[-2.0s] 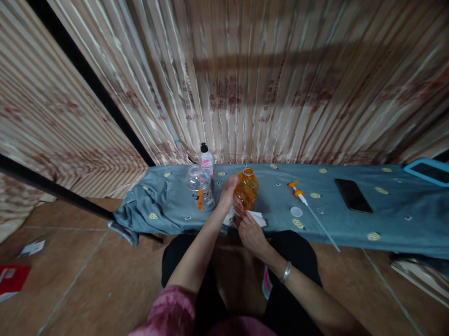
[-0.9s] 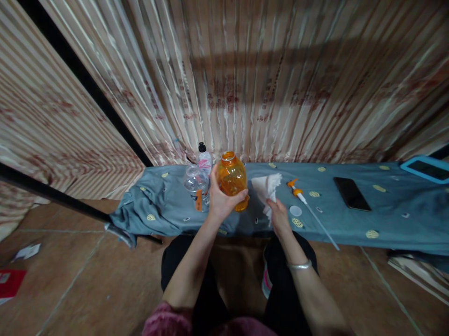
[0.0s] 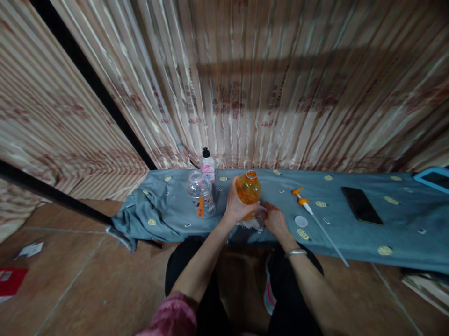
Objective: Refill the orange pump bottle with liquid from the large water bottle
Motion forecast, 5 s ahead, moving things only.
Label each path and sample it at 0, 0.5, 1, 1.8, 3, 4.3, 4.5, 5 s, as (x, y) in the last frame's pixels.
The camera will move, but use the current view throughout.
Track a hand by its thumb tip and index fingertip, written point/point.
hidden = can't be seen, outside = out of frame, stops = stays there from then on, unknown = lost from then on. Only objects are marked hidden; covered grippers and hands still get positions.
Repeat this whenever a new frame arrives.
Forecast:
large clear water bottle: (201, 194) (201, 194) (201, 194) (222, 222) (295, 224) (303, 229) (300, 231) (301, 233)
left hand: (259, 203)/(241, 177) (258, 210)/(234, 180) (209, 204)/(176, 189) (231, 234)/(212, 204) (260, 191)/(246, 170) (256, 186)/(252, 174) stops
right hand: (257, 210)/(259, 204) (259, 219)/(266, 206) (259, 246)/(263, 232) (263, 259)/(246, 247) (319, 245)/(308, 239) (333, 254)/(316, 242) (331, 261)/(315, 244) (341, 274)/(318, 245)

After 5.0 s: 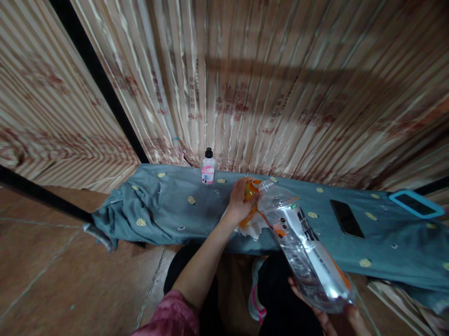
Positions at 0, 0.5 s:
right hand: (348, 295)/(319, 260) (338, 306)/(319, 259)

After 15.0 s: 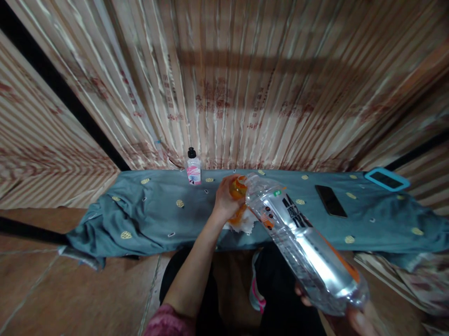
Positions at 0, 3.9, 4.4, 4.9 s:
left hand: (247, 195)/(241, 178) (248, 188)/(245, 179) stops

